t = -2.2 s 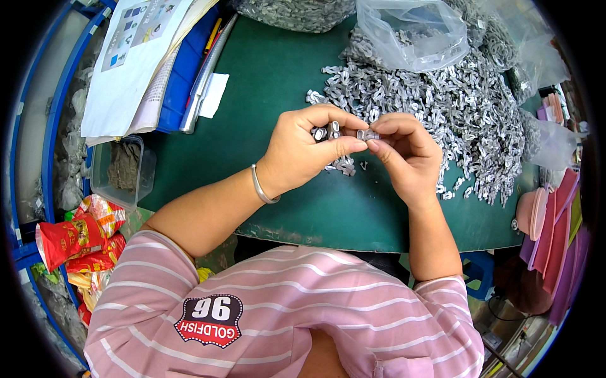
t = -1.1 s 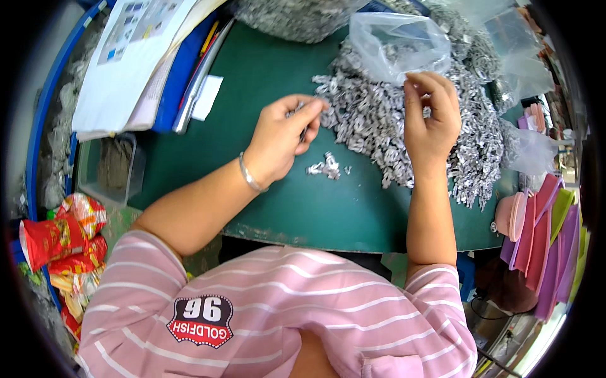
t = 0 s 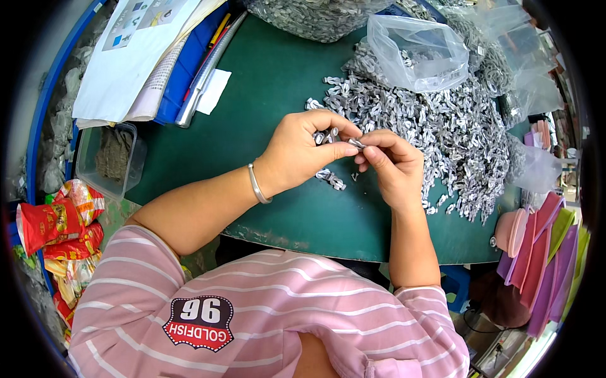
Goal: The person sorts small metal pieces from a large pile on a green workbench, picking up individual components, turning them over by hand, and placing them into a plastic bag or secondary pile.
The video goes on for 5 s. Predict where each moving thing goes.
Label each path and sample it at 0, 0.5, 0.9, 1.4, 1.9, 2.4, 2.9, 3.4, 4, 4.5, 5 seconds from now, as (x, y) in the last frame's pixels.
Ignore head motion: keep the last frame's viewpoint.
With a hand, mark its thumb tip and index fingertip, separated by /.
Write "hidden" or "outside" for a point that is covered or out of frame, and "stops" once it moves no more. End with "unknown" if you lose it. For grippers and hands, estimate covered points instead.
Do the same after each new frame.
handful of small metal pieces: (326, 136) (321, 130) (324, 149) (319, 129) (323, 131) (319, 129) (318, 133) (335, 27) hidden hidden hidden
small silver metal clip: hidden hidden hidden (346, 159) (362, 138) (365, 140) hidden hidden hidden hidden hidden
small silver metal clip: hidden hidden hidden (322, 174) (322, 174) (322, 174) (322, 174) (357, 170) (398, 165) (417, 197) hidden
left hand: (353, 149)/(354, 136) (353, 142)/(353, 134) (349, 135)/(356, 140) (348, 123)/(343, 128) (355, 139)/(353, 137) (351, 139)/(353, 133) (332, 107)/(344, 116) outside (433, 37)/(435, 26) (395, 190)/(395, 189) (391, 191)/(388, 200)
right hand: (363, 151)/(360, 142) (367, 152)/(387, 133) (367, 151)/(376, 142) (352, 167)/(358, 162) (375, 149)/(378, 141) (369, 153)/(393, 135) (352, 166)/(356, 156) (334, 175)/(335, 170) (397, 168)/(393, 160) (415, 204)/(427, 192) (424, 211)/(429, 205)

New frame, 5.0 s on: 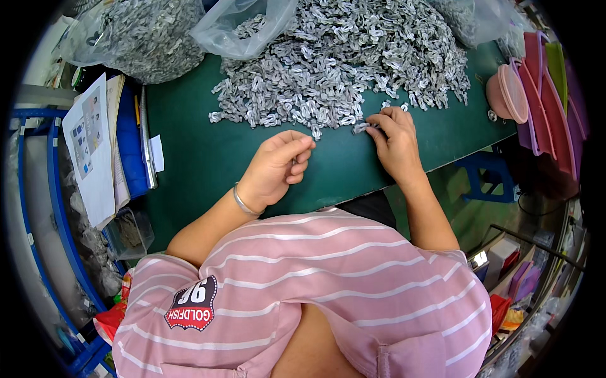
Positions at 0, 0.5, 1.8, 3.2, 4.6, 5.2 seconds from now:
small silver metal clip: (361, 128) (340, 143) hidden hidden hidden hidden
handful of small metal pieces: hidden (309, 149) (307, 151) (309, 162) (309, 152) (308, 149)
small silver metal clip: hidden hidden hidden hidden (404, 106) (337, 148)
left hand: (307, 136)/(311, 145) (333, 151)/(333, 140) (327, 150)/(328, 153) (331, 153)/(332, 152) (327, 149)/(328, 150) (331, 153)/(326, 146)
right hand: (374, 128)/(375, 120) (352, 150)/(352, 145) (381, 130)/(385, 121) (388, 106)/(387, 101) (409, 111)/(410, 107) (346, 153)/(344, 143)

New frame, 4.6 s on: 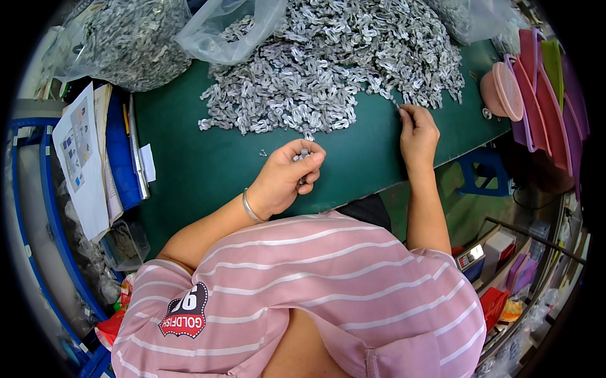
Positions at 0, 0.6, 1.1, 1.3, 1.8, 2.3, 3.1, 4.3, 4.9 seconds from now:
handful of small metal pieces: (301, 159) (300, 156) (306, 171) (293, 157) (286, 200) hidden hidden (288, 168) (295, 150)
small silver metal clip: (398, 107) (330, 154) (307, 166) hidden hidden hidden hidden hidden hidden
small silver metal clip: hidden hidden hidden hidden (338, 137) (327, 143) (335, 138) hidden hidden
left hand: (320, 155)/(321, 156) (324, 160)/(319, 153) (313, 148)/(320, 152) (313, 156)/(320, 160) (329, 252)/(344, 229) outside outside (301, 136)/(310, 145) (321, 152)/(319, 144)
right hand: (403, 112)/(403, 109) (339, 158)/(337, 148) (331, 167)/(333, 163) (359, 129)/(358, 121) (345, 143)/(350, 135) (339, 147)/(340, 144) (342, 144)/(338, 136) (370, 120)/(372, 115) (356, 134)/(352, 132)

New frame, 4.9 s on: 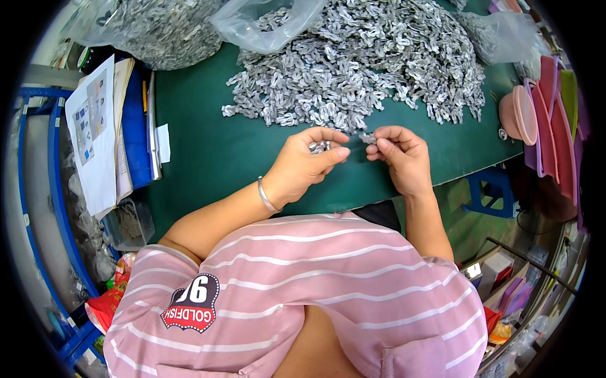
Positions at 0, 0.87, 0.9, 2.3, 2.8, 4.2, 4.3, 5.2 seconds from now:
handful of small metal pieces: (320, 146) (316, 168) (315, 163) (311, 167) hidden hidden hidden hidden
handful of small metal pieces: hidden hidden hidden hidden hidden (328, 149) (312, 158) (308, 149)
left hand: (346, 152)/(345, 143) (336, 146)/(338, 150) (337, 146)/(338, 150) (324, 138)/(332, 147) unknown
right hand: (380, 138)/(377, 136) (372, 126)/(375, 122) (372, 126)/(375, 122) (372, 120)/(374, 112) (377, 133)/(375, 125) (333, 168)/(337, 160) (344, 156)/(345, 153) (354, 133)/(357, 123)

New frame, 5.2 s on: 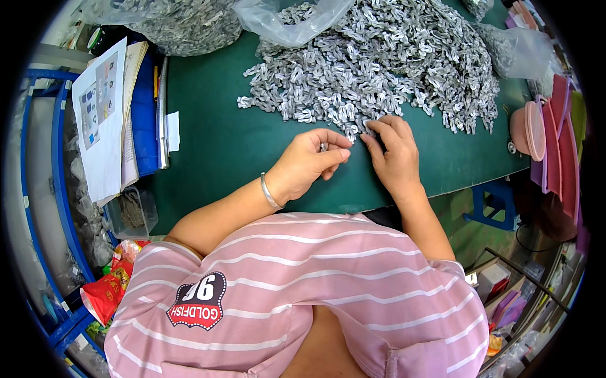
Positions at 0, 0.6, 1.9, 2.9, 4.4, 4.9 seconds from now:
small silver metal clip: hidden hidden (380, 125) (361, 150) hidden hidden
left hand: (348, 151)/(350, 146) (352, 152)/(352, 144) (335, 131)/(348, 140) (349, 151)/(352, 145) (347, 145)/(353, 140) (339, 139)/(340, 142)
right hand: (370, 135)/(374, 125) (365, 147)/(367, 134) (391, 132)/(390, 128) (368, 157)/(367, 149) (363, 154)/(376, 141) (355, 132)/(362, 128)

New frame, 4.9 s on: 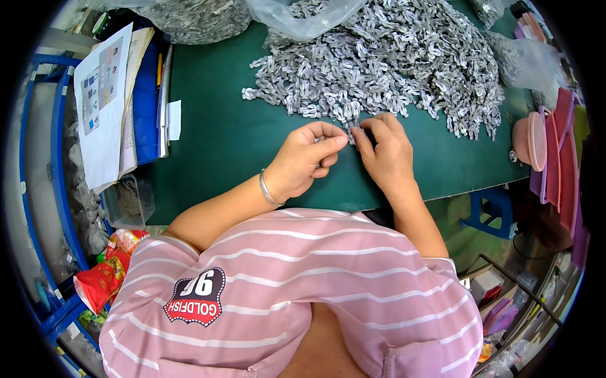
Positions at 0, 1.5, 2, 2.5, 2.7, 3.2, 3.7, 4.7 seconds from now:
handful of small metal pieces: (319, 140) (317, 138) (323, 157) (323, 157) (330, 159) (324, 140) (314, 157) (321, 147)
small silver metal clip: hidden hidden hidden hidden hidden hidden (354, 129) (358, 144)
left hand: (344, 136)/(345, 139) (340, 139)/(341, 136) (341, 138)/(350, 138) (337, 134)/(341, 135) (348, 137)/(352, 142) (350, 145)/(350, 132) (323, 127)/(331, 135) (344, 152)/(343, 138)
right hand: (360, 130)/(367, 127) (362, 153)/(367, 143) (363, 152)/(369, 139) (356, 135)/(364, 128) (362, 143)/(367, 136) (365, 147)/(366, 137) (373, 129)/(375, 121) (359, 148)/(360, 142)

